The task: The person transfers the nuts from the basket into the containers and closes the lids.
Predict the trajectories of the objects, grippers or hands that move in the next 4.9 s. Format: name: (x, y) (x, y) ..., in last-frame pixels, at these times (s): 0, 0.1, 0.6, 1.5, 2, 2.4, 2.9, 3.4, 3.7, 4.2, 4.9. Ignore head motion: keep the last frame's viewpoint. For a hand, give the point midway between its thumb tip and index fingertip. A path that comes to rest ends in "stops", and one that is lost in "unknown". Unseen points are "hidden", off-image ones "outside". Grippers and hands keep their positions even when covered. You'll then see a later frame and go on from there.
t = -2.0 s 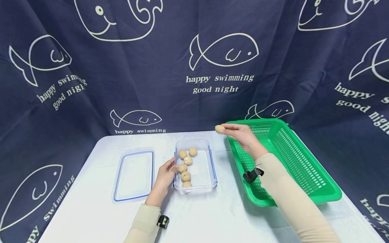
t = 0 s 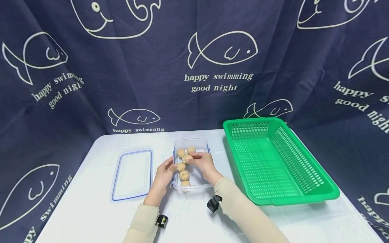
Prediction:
walnut: (188, 159) (187, 160) (189, 163) (193, 169) stops
clear plastic lid with blue rim: (132, 175) (132, 175) (132, 175) (132, 175) (132, 175) (132, 175) (133, 175) (136, 167) (143, 159) (160, 144) (177, 131)
right hand: (192, 158) (191, 160) (193, 164) (189, 153) (159, 158) (151, 176) (150, 179) (153, 171) (162, 162) (183, 147) (204, 132)

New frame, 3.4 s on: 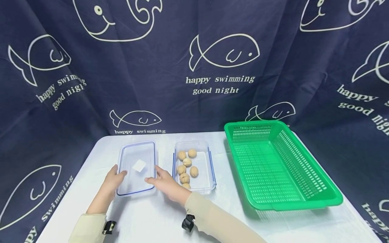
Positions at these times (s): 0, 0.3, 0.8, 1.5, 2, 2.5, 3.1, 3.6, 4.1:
clear plastic lid with blue rim: (137, 169) (143, 160) (161, 146) (177, 133) (182, 138) (184, 153) (187, 166) (191, 165) (193, 165)
right hand: (153, 173) (163, 164) (184, 149) (204, 134) (213, 139) (210, 149) (209, 159) (212, 155) (212, 154)

